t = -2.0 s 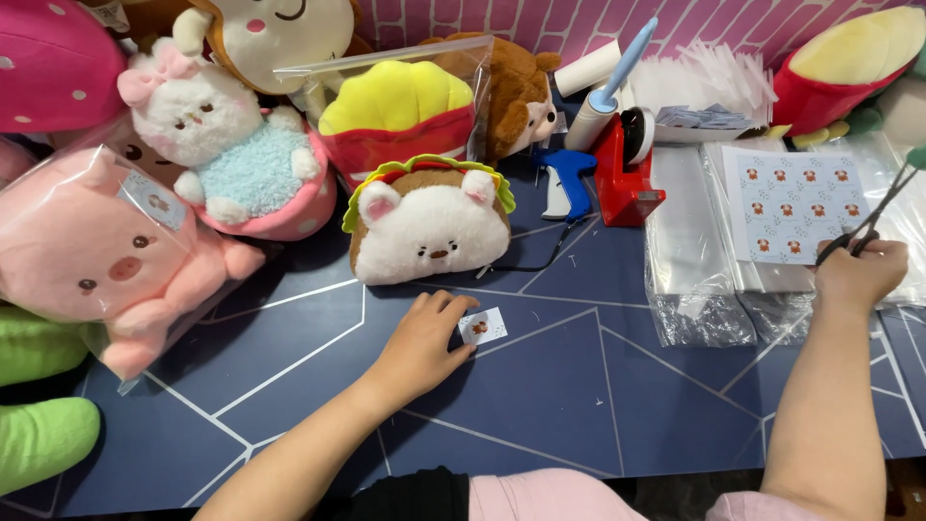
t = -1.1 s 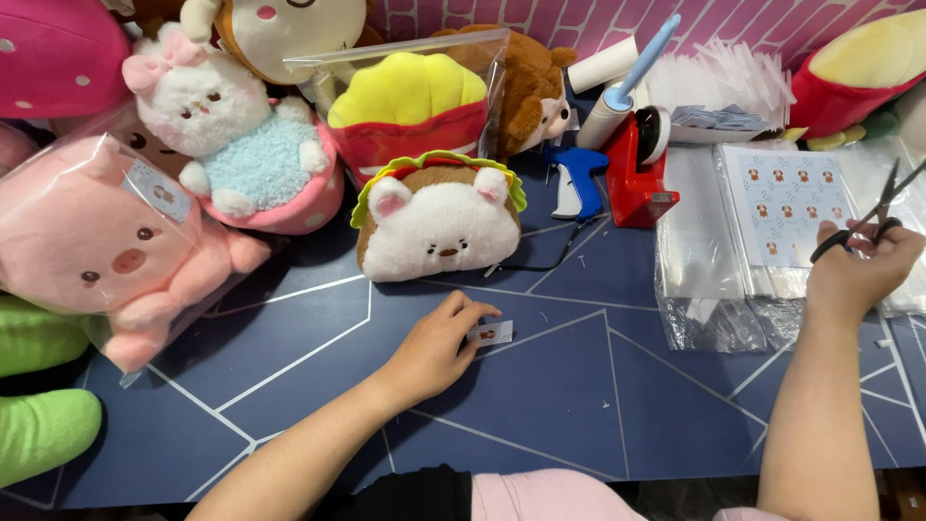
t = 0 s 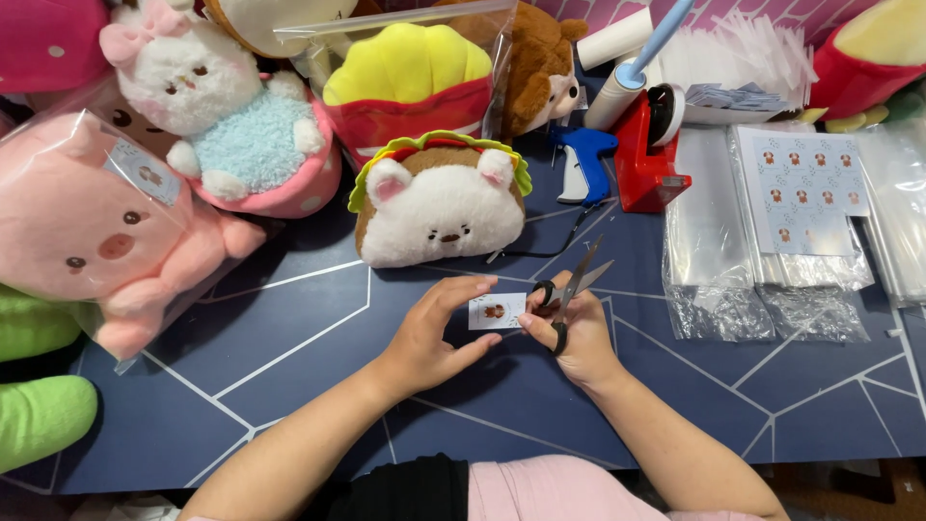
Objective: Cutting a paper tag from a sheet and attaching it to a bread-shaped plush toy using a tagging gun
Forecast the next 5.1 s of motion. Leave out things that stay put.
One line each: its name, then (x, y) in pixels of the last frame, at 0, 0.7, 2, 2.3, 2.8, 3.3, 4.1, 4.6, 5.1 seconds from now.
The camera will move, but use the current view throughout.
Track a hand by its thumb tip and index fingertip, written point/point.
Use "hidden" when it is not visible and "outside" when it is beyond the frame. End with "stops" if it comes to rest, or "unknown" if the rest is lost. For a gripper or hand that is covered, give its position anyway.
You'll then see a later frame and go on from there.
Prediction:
black-handled scissors: (567, 294) (508, 319) (505, 321) (505, 320) (504, 317) (503, 316) (505, 316) (539, 302) (568, 299)
small light-blue paper tag: (496, 311) (462, 284) (463, 288) (463, 289) (463, 288) (464, 287) (464, 289) (467, 291) (504, 326)
left hand: (498, 332)/(490, 282) (460, 299)/(462, 292) (463, 300)/(441, 287) (464, 298)/(444, 286) (462, 299)/(444, 285) (463, 298)/(444, 284) (463, 300)/(445, 285) (467, 303)/(449, 286) (494, 339)/(504, 300)
right hand: (517, 316)/(537, 303) (496, 374)/(499, 358) (492, 368)/(502, 365) (492, 363)/(504, 364) (491, 359)/(507, 369) (489, 356)/(506, 370) (488, 357)/(512, 375) (509, 337)/(512, 343) (523, 325)/(534, 314)

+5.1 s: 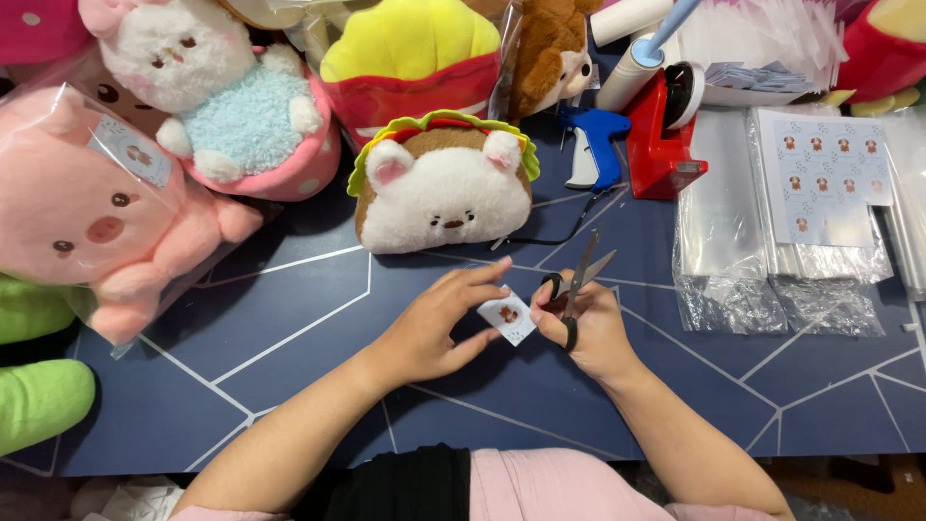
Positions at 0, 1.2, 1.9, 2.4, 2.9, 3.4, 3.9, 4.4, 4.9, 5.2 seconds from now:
black-handled scissors: (574, 288) (506, 311) stops
small light-blue paper tag: (508, 316) (461, 264) stops
left hand: (497, 329)/(508, 289) (466, 290)/(434, 296) stops
right hand: (527, 314)/(539, 303) (494, 364)/(502, 359) (495, 364)/(506, 363) (494, 362)/(506, 362) (494, 362)/(506, 362) (492, 362)/(505, 362) (494, 359)/(508, 362) (489, 354)/(507, 365) stops

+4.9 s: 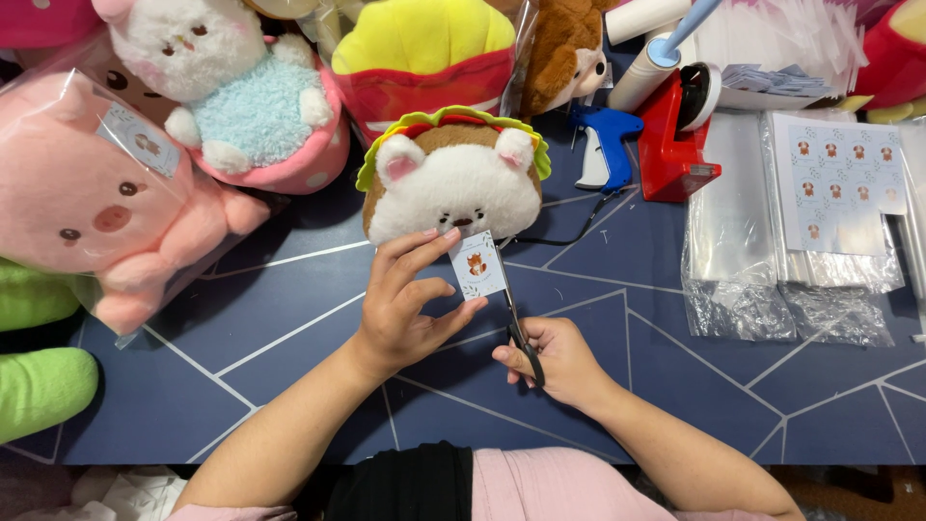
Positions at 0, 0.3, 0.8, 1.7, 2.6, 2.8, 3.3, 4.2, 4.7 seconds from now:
black-handled scissors: (512, 307) (512, 307) (518, 308) (518, 308) (594, 290) (607, 285) (611, 290) (527, 303) (527, 303)
small light-blue paper tag: (476, 265) (477, 265) (490, 276) (489, 277) (526, 330) (531, 307) (527, 301) (483, 257) (485, 260)
left hand: (481, 288)/(450, 290) (480, 288)/(449, 289) (490, 299)/(462, 297) (488, 300)/(463, 298) (516, 348)/(525, 313) (493, 306)/(495, 277) (509, 318)/(504, 299) (463, 274)/(445, 264) (465, 277)/(448, 266)
right hand: (495, 350)/(516, 364) (495, 350)/(519, 365) (499, 349)/(513, 358) (498, 346)/(522, 364) (536, 313)/(552, 305) (547, 300)/(565, 299) (544, 304)/(561, 303) (508, 348)/(519, 351) (509, 347)/(520, 349)

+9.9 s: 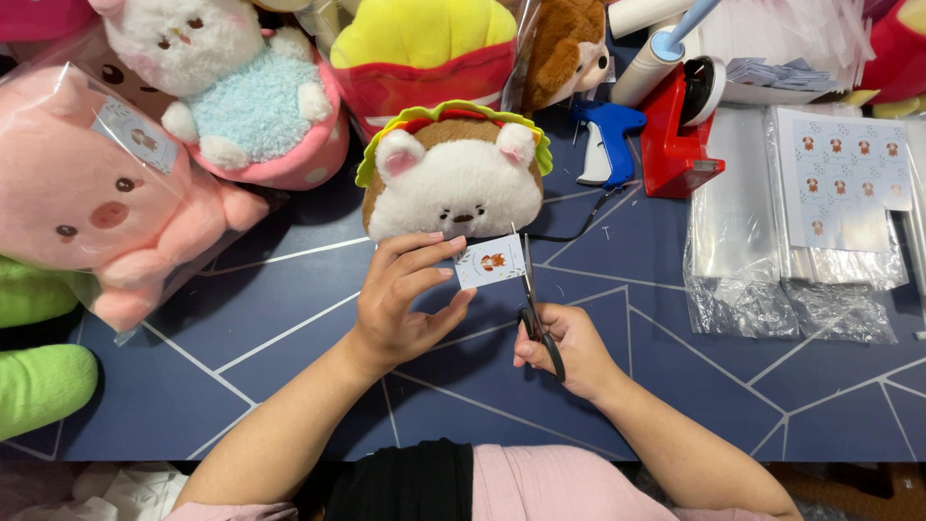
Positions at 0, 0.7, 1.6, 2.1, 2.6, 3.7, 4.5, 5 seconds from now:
black-handled scissors: (531, 302) (529, 300) (531, 302) (598, 269) (644, 245) (617, 248) (580, 281) (559, 276)
small light-blue paper tag: (491, 262) (490, 261) (490, 268) (509, 312) (491, 309) (493, 297) (510, 294) (491, 284)
left hand: (471, 280)/(452, 269) (469, 280)/(454, 269) (473, 286)/(458, 272) (487, 317)/(505, 295) (489, 336)/(502, 286) (492, 318)/(508, 289) (492, 299)/(502, 264) (494, 306)/(486, 266)
right hand: (512, 345)/(523, 348) (509, 338)/(525, 351) (505, 333)/(532, 355) (551, 302)/(553, 291) (595, 259)/(599, 253) (569, 269)/(573, 267) (532, 303)/(546, 298) (531, 313)/(535, 310)

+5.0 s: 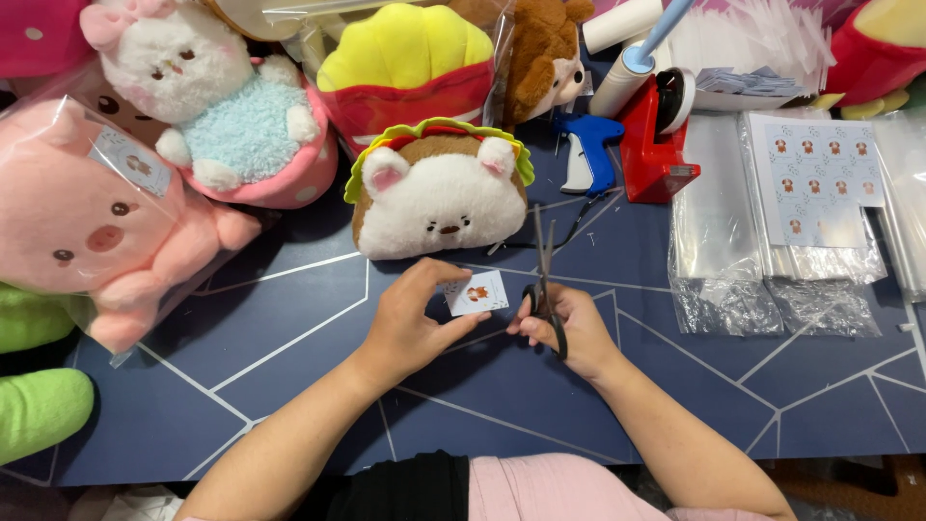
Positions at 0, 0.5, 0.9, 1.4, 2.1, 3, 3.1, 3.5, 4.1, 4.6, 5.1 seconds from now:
black-handled scissors: (544, 282) (508, 310) (508, 309) (506, 309) (507, 313) (575, 291) (569, 298) (579, 300) (504, 313) stops
small light-blue paper tag: (476, 292) (462, 282) (463, 284) (460, 281) (458, 281) (499, 301) (497, 302) (504, 296) (461, 267) stops
left hand: (481, 314)/(470, 274) (468, 301)/(451, 264) (472, 301)/(452, 267) (469, 298)/(449, 265) (467, 298)/(446, 265) (472, 318)/(485, 262) (498, 330)/(492, 272) (496, 319)/(495, 278) (464, 293)/(468, 280) (452, 285)/(469, 281) (456, 288)/(473, 283)
right hand: (518, 320)/(522, 316) (497, 350)/(511, 352) (495, 348)/(513, 355) (493, 345)/(514, 358) (490, 344)/(521, 361) (520, 309)/(536, 305) (517, 310)/(533, 307) (520, 310)/(536, 310) (494, 365)/(504, 359) stops

